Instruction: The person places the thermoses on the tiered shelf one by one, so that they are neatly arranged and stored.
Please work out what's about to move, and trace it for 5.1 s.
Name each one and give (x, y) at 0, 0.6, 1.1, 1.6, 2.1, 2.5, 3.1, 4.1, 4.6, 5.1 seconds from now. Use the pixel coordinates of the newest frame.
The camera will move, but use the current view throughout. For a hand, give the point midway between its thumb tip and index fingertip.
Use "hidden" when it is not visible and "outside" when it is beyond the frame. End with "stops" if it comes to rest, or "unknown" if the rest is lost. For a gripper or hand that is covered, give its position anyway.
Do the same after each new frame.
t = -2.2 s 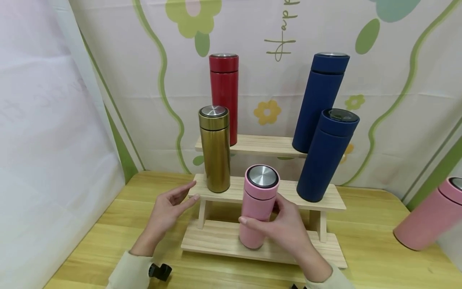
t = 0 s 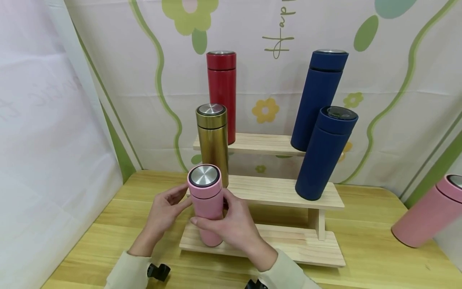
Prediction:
right hand: (197, 207) (197, 208) (201, 208) (225, 208) (246, 212) (277, 214) (312, 215) (416, 198) unknown

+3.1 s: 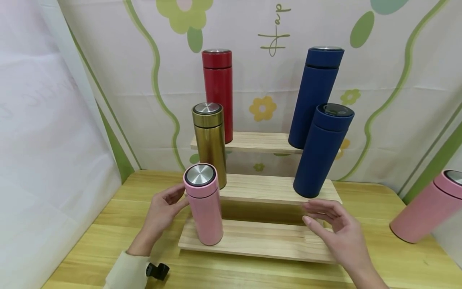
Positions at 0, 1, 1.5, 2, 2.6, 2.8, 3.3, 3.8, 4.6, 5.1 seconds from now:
pink thermos: (429, 207) (429, 207) (429, 207) (429, 207) (429, 207) (426, 206) (427, 207) (427, 207) (423, 192) (411, 191)
right hand: (310, 212) (413, 194) unknown

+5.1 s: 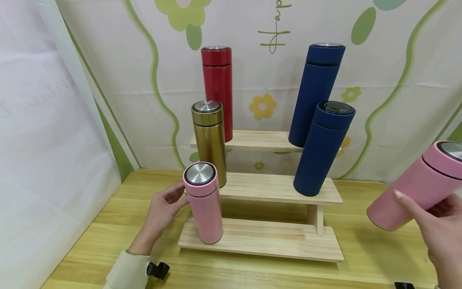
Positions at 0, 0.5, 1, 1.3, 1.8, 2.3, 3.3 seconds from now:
pink thermos: (413, 190) (400, 189) (383, 197) (368, 201) (352, 205) (337, 207) (323, 208)

